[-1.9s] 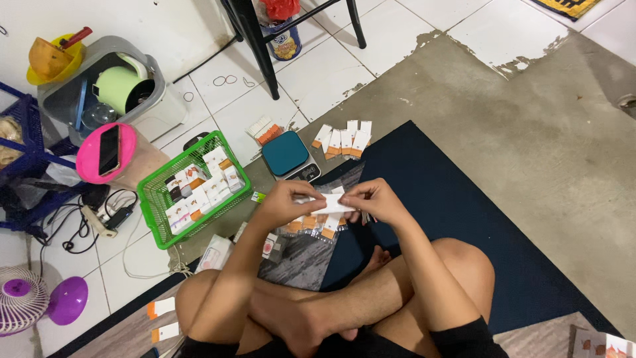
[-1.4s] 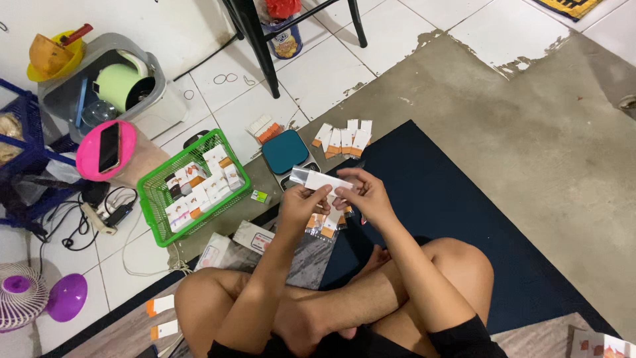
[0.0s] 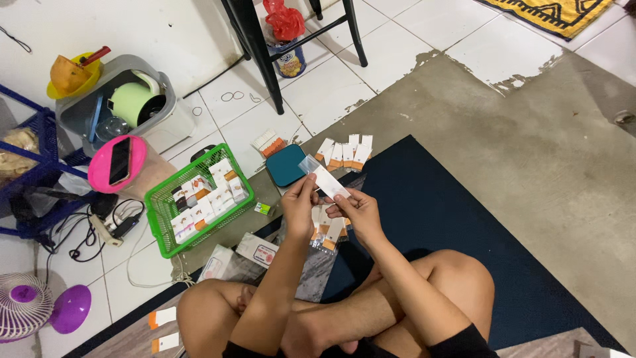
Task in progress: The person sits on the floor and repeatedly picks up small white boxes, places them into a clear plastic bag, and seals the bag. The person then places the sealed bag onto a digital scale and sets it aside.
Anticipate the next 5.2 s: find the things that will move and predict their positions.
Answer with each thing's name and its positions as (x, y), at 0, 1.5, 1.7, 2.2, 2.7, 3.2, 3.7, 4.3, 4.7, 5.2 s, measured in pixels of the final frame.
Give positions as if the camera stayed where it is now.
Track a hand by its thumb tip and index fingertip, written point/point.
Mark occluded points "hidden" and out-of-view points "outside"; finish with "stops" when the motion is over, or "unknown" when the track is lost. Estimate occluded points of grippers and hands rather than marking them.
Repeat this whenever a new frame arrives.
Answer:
white and orange packet in clear bag: (329, 182) (340, 217) (339, 217) (335, 212) (336, 207) (338, 208) (332, 212) (333, 214) (346, 216) (354, 215)
small metal and red stapler: (363, 230) (363, 230) (363, 230) hidden hidden hidden (364, 226) (370, 194) (376, 200) (382, 199)
left hand: (314, 177)/(315, 176) (341, 196)/(337, 190) (336, 197)/(337, 195) (322, 193)/(329, 194) (338, 200)/(338, 198) (340, 196)/(339, 196) (333, 203)/(331, 201) (346, 205)/(346, 206) (357, 210)/(358, 209) (364, 210)/(364, 209)
right hand: (335, 195)/(333, 189) (342, 195)/(342, 188) (344, 196)/(344, 194) (341, 196)/(350, 193) (344, 192)/(352, 191) (342, 194)/(344, 180) (353, 211)/(367, 205) (392, 172)/(377, 184) (393, 180)/(379, 194) (400, 177)/(387, 193)

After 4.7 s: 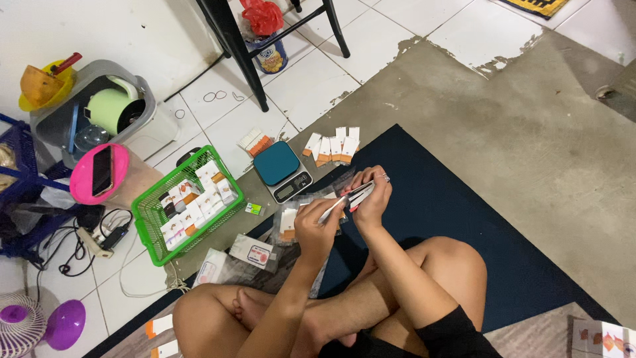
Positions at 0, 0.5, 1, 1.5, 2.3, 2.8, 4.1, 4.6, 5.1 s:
white and orange packet in clear bag: (332, 209) (341, 207) (355, 204) (334, 184) (331, 142) stops
white and orange packet in clear bag: hidden hidden hidden hidden (315, 212) (302, 218) (304, 196) (307, 191) (299, 192)
small metal and red stapler: (362, 191) (367, 189) (376, 184) (405, 172) (354, 212) (352, 219) hidden hidden hidden
left hand: (343, 203)/(343, 201) (349, 201)/(349, 200) (358, 210)/(354, 206) (340, 196)/(336, 191) (333, 236)/(320, 220) (312, 235)/(309, 227) (310, 209)/(296, 182) (292, 192)/(286, 185) (277, 192)/(275, 188)
right hand: (376, 169)/(364, 184) (384, 166)/(372, 184) (388, 161)/(380, 180) (427, 151)/(412, 165) (345, 206)/(356, 203) (345, 206)/(350, 200) (317, 198)/(313, 200) (321, 190)/(321, 193) (319, 198)/(318, 192)

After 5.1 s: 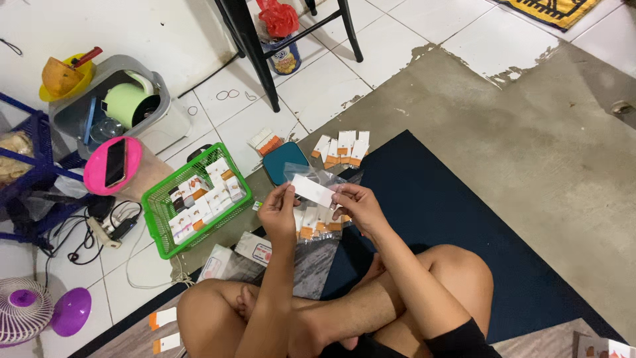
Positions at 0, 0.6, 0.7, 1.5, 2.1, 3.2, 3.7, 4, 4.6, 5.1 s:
white and orange packet in clear bag: (313, 191) (321, 196) (323, 196) (321, 200) (323, 196) (327, 197) (326, 199) (324, 203) (321, 195) (318, 187)
left hand: (291, 189)/(290, 185) (303, 196)/(302, 193) (310, 197)/(309, 195) (328, 212)/(320, 198) (307, 199)/(307, 196) (317, 201)/(318, 191) (313, 196)/(314, 190) (311, 201)/(311, 196) (315, 197)/(312, 190) (322, 190)/(319, 200)

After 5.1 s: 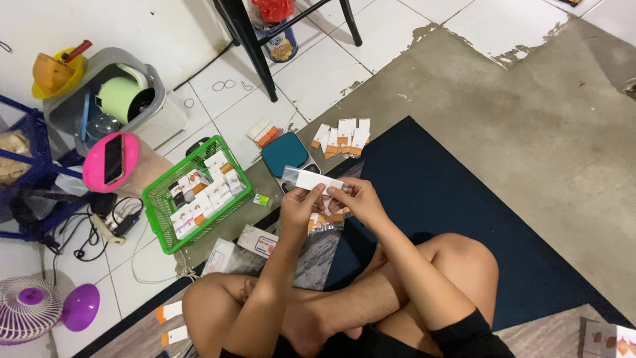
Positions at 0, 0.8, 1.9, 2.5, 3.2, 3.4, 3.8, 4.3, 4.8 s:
white and orange packet in clear bag: (318, 182) (315, 179) (317, 189) (332, 211) (326, 206) (328, 204) (327, 201) (328, 201) (332, 207)
left hand: (322, 185)/(320, 195) (304, 177)/(306, 182) (310, 179)/(309, 176) (326, 191)/(324, 185) (310, 188)/(312, 181) (332, 195)/(328, 191) (329, 192)/(329, 191) (326, 190)/(328, 190) (331, 199)/(331, 200)
right hand: (329, 190)/(328, 185) (324, 191)/(322, 187) (328, 194)/(328, 170) (330, 188)/(330, 182) (330, 190)/(335, 183) (334, 187)/(338, 182) (333, 186)/(340, 173) (336, 182)/(333, 183) (339, 182)/(345, 183)

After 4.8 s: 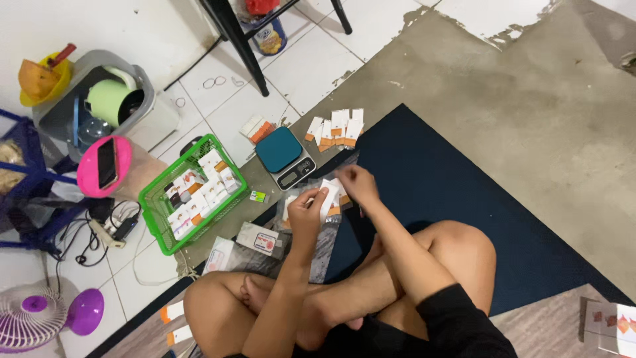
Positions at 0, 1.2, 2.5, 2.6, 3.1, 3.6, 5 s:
white and orange packet in clear bag: (328, 198) (343, 197) (327, 128) (329, 115) (336, 119) stops
white and orange packet in clear bag: hidden hidden (326, 198) (326, 198) (326, 198) (312, 201) (319, 179)
small metal and red stapler: (362, 209) (369, 177) (393, 162) (383, 162) (363, 189) (362, 194) hidden
left hand: (326, 190)/(325, 191) (350, 190)/(352, 188) (334, 140)/(327, 135) (339, 122)/(320, 112) (346, 209)/(332, 204) (331, 204)/(327, 201) (301, 177)/(300, 179)
right hand: (335, 173)/(340, 174) (378, 157)/(366, 173) (404, 139)/(392, 156) (392, 140)/(382, 156) (357, 183)/(366, 185) (353, 177)/(356, 174) (330, 173)/(331, 169)

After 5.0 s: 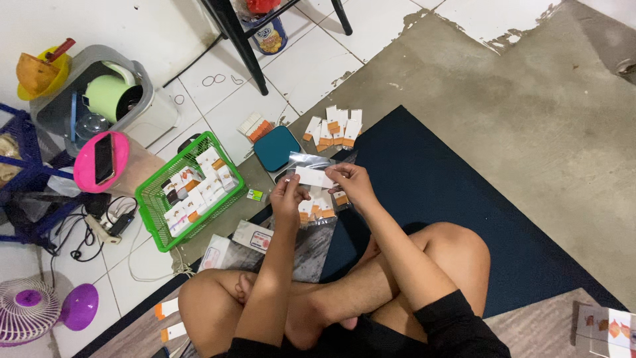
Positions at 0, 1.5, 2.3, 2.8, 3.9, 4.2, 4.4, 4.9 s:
left hand: (298, 175)/(297, 178) (304, 178)/(307, 176) (305, 181)/(303, 179) (308, 175)/(308, 173) (308, 183)/(309, 177) (313, 169)/(300, 175) (314, 166)/(314, 179) (322, 161)/(325, 166)

